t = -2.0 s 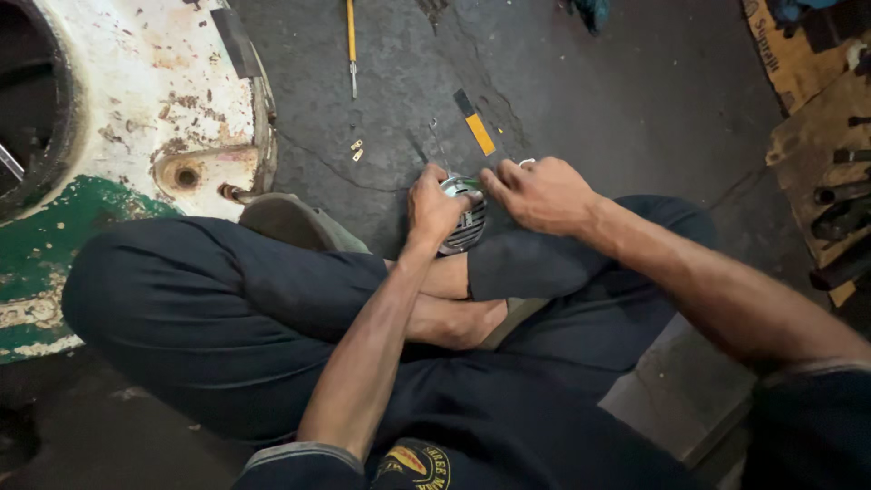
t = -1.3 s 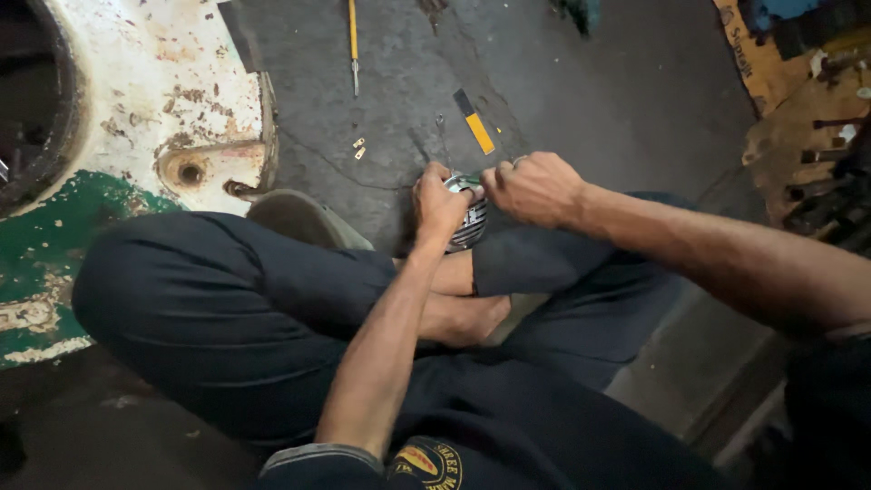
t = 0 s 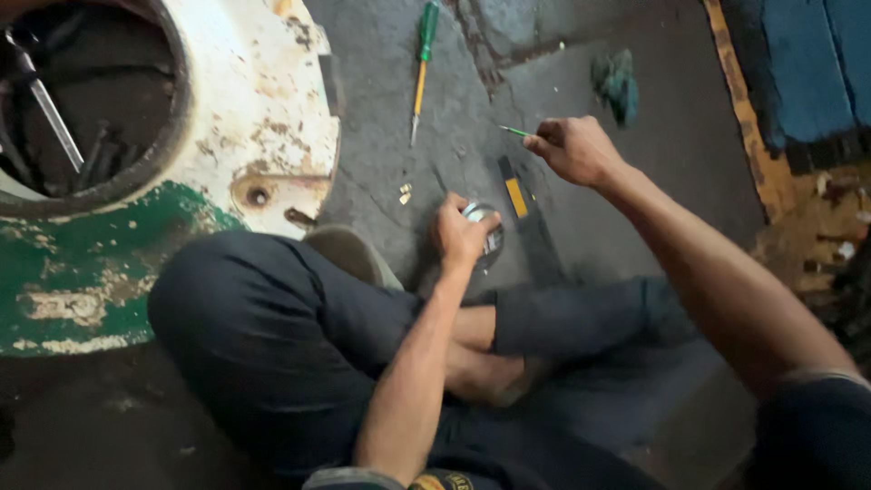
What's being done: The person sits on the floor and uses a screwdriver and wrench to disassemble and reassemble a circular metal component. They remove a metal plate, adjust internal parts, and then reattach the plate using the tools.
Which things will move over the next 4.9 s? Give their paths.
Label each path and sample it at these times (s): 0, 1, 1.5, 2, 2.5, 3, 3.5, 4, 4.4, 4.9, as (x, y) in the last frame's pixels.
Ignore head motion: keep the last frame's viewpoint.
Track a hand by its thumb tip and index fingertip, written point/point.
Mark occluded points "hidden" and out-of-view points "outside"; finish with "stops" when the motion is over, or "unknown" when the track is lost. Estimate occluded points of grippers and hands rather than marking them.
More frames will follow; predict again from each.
small green tester screwdriver: (520, 132) (474, 78) stops
large screwdriver with yellow shaft and green handle: (422, 73) (499, 42) (576, 232) (555, 227) (556, 227) (555, 209) (546, 201) stops
small silver wrench: (461, 174) (465, 171) (461, 163) (467, 162) (469, 161) (469, 163) (472, 163) (481, 162) (492, 184) (495, 186)
left hand: (499, 216)/(471, 207) (495, 209)/(469, 206) (498, 206)/(465, 202) (499, 204)/(469, 199) stops
right hand: (527, 140)/(542, 142) (515, 73)/(520, 40) (594, 253)/(586, 222) (591, 250)/(559, 230) (596, 257)/(561, 239) (595, 234)/(573, 186) (586, 217)/(605, 192) (575, 215)/(599, 207) (573, 198)/(590, 232) (568, 222)/(611, 210)

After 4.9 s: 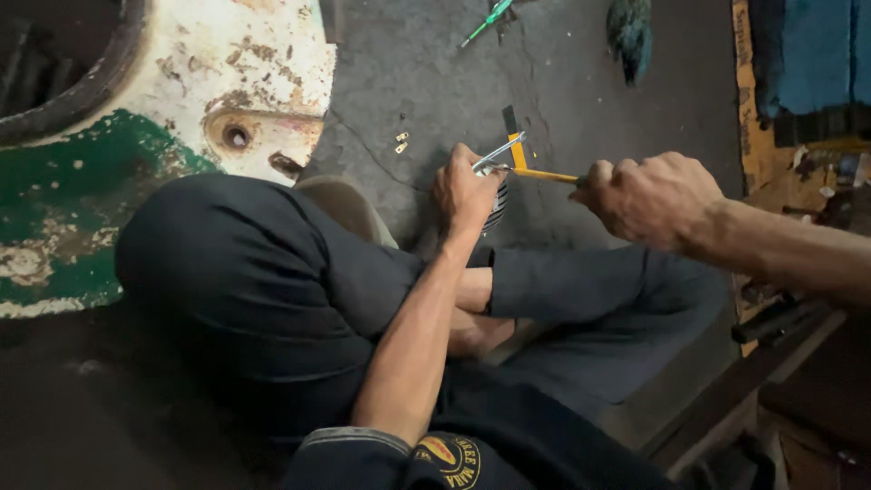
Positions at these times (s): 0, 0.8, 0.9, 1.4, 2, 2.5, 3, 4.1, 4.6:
round chrome horn with grille: (493, 200) (492, 194) (495, 199) (491, 199) (492, 197) (487, 190) (472, 190) (455, 174) (449, 171)
large screwdriver with yellow shaft and green handle: (562, 178) (559, 184) (572, 189) (564, 186) (565, 188) (553, 193) (593, 168) (583, 143) (551, 136)
small silver wrench: (498, 151) (493, 164) hidden hidden hidden hidden (504, 164) (476, 132) (456, 131)
left hand: (502, 165)/(478, 162) (505, 169)/(479, 165) (508, 171)/(481, 164) (505, 170)/(480, 164) (505, 170)/(479, 165) (500, 168)/(476, 164) (495, 175)/(467, 148) (464, 151)/(443, 133) (457, 155)/(432, 134)
right hand: (578, 198)/(623, 189) (574, 191)/(613, 228) (574, 193)/(612, 213) (568, 201)/(618, 201) (565, 199)/(614, 222) (556, 205)/(585, 221) (592, 178)/(573, 215) (550, 193)/(544, 197) (518, 186)/(519, 192)

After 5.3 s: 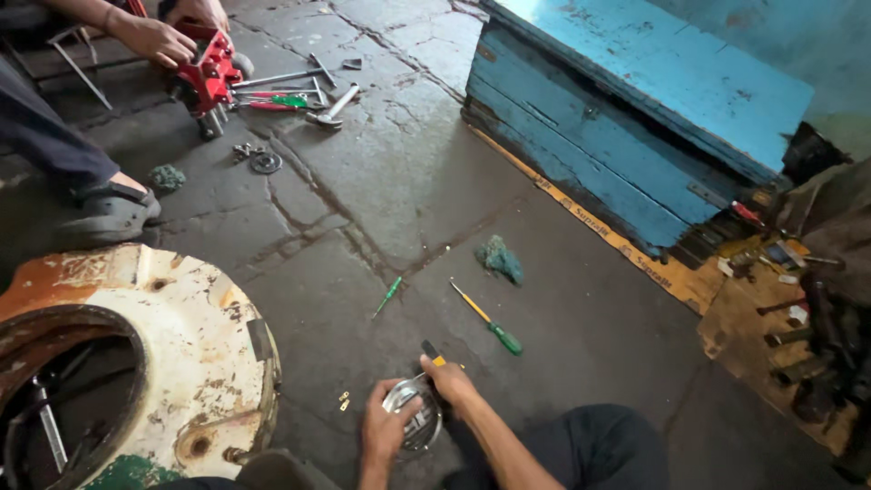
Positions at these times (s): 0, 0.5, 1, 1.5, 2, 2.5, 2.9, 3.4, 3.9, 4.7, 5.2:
round chrome horn with grille: (414, 414) (427, 410) (409, 412) (407, 418) (422, 431) (427, 443) (429, 442) (423, 435) (429, 441) (412, 418) (426, 420)
large screwdriver with yellow shaft and green handle: (486, 317) (486, 317) (486, 317) (486, 317) (486, 317) (486, 317) (486, 317) (486, 317) (486, 317) (472, 297) (459, 304)
small silver wrench: (418, 378) (441, 360) (441, 383) (445, 384) (452, 398) (460, 413) (459, 411) (455, 416) (463, 419) (392, 360) (414, 364)
left hand: (420, 402)/(405, 386) (440, 426)/(424, 392) (419, 410)/(396, 391) (425, 414)/(416, 394) (439, 432)/(433, 416) (442, 443)/(437, 422) (441, 445)/(435, 421) (439, 444)/(437, 425) (444, 443)/(440, 428) (412, 378)/(412, 387) (436, 394)/(432, 391)
right hand: (425, 361)/(429, 380) (454, 346)/(450, 352) (455, 365)/(445, 371) (463, 364)/(451, 376) (465, 376)/(456, 390) (475, 388)/(464, 403) (472, 392)/(462, 405) (448, 407)/(447, 418) (477, 399)/(471, 408) (485, 314)/(497, 297) (483, 311)/(486, 301)

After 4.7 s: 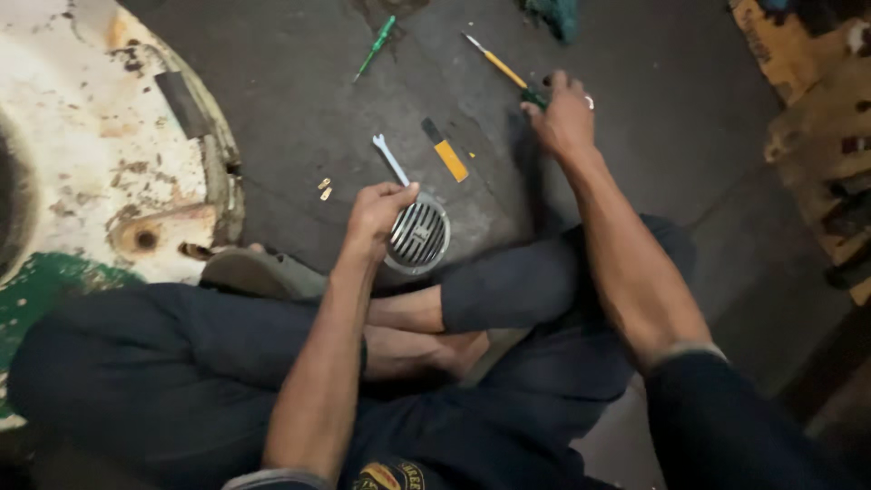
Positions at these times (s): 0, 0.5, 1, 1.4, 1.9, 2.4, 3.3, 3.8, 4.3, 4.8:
round chrome horn with grille: (416, 233) (433, 237) (438, 239) (440, 239) (444, 240) (446, 240) (447, 239) (447, 239) stops
large screwdriver with yellow shaft and green handle: (516, 78) (507, 97) (480, 215) (482, 219) (489, 221) (485, 217) (479, 216) (478, 208) (477, 213) (485, 203)
small silver wrench: (392, 161) (422, 168) (430, 168) (431, 169) (435, 169) (435, 170) (438, 171) stops
left hand: (418, 186)/(418, 196) (448, 210)/(443, 204) (454, 215)/(447, 208) (456, 213)/(445, 207) (459, 214)/(445, 208) (461, 213)/(448, 207) (463, 215)/(450, 208) (463, 215)/(450, 208) (463, 215)/(450, 209) (468, 228)/(453, 206)
right hand: (525, 105)/(549, 81) (538, 110)/(547, 94) (524, 222)/(533, 204) (524, 227)/(545, 208) (529, 227)/(549, 217) (518, 223)/(538, 210) (511, 222)/(531, 209) (522, 213)/(529, 181) (511, 227)/(516, 191) (543, 204)/(518, 174)

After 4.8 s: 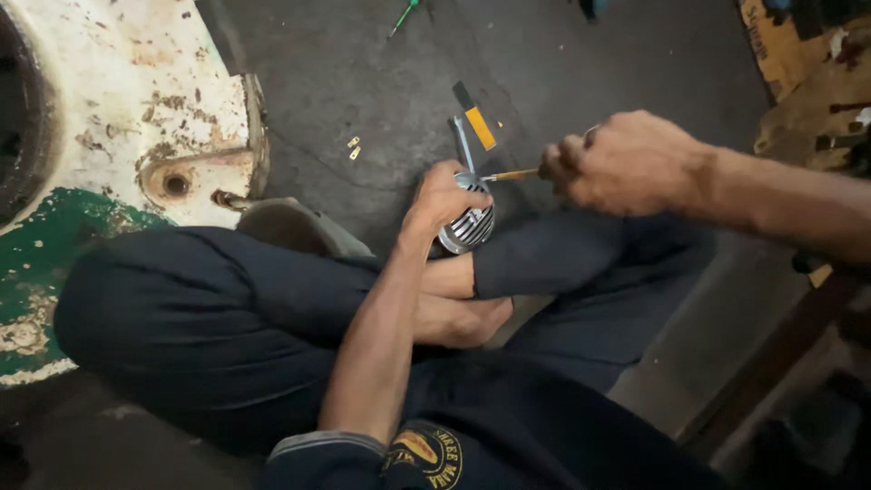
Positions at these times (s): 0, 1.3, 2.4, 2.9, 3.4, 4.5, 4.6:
round chrome horn with grille: (467, 218) (454, 194) (455, 197) (459, 197) (461, 193) (453, 200) (441, 227)
large screwdriver with yellow shaft and green handle: (535, 171) (539, 152) (539, 163) (534, 149) (537, 147) (547, 132) (539, 136)
small silver wrench: (463, 144) (456, 122) (460, 122) (462, 126) (469, 123) (453, 122) (441, 153)
left hand: (485, 203)/(468, 181) (473, 173)/(449, 153) (474, 174)/(453, 151) (478, 172)/(457, 151) (479, 172)/(461, 154) (469, 168)/(446, 148) (456, 200)/(435, 188)
right hand: (584, 178)/(558, 147) (572, 143)/(581, 153) (551, 164)/(582, 175) (545, 155)/(587, 140) (544, 150)/(569, 149) (570, 137)/(597, 163) (563, 145)/(577, 187)

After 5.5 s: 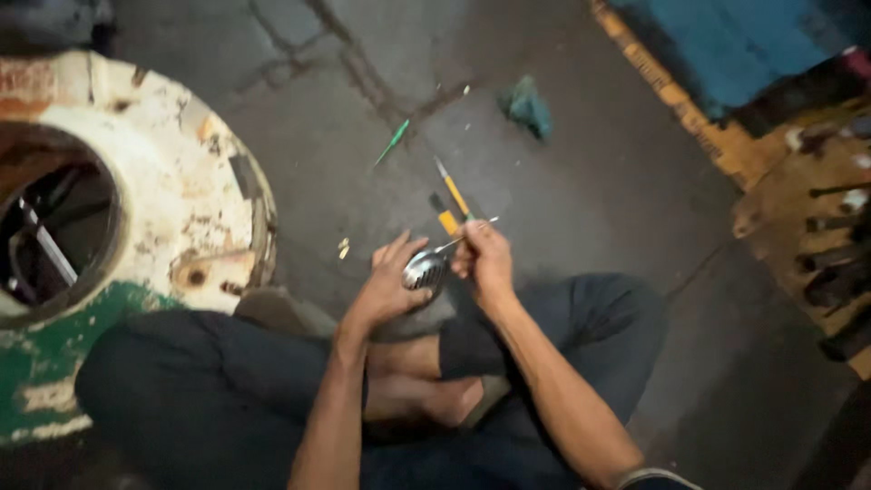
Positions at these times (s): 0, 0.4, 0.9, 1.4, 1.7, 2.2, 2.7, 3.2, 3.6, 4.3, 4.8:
round chrome horn with grille: (423, 269) (413, 267) (417, 260) (418, 258) (418, 259) (422, 259) (422, 260) (422, 252) stops
small silver wrench: (463, 237) (463, 239) (455, 245) (450, 249) (450, 242) (452, 225) (451, 247) (462, 224) (459, 238) (464, 235) (467, 233)
left hand: (427, 294)/(424, 243) (428, 282)/(418, 249) (434, 271)/(424, 247) (434, 270)/(426, 250) (435, 272)/(428, 256) (432, 267)/(428, 254) (440, 267)/(432, 252) (438, 259)/(432, 244) (439, 258)/(432, 243) (436, 257)/(433, 243) (443, 259)/(438, 244)
right hand: (475, 226)/(464, 239) (476, 225)/(462, 238) (469, 229)/(457, 242) (469, 227)/(455, 244) (459, 222)/(451, 243) (440, 223)/(445, 228) (463, 218)/(455, 238) (466, 206)/(458, 227) (468, 218)/(461, 233) (439, 221)/(446, 230) (474, 215)/(464, 231)

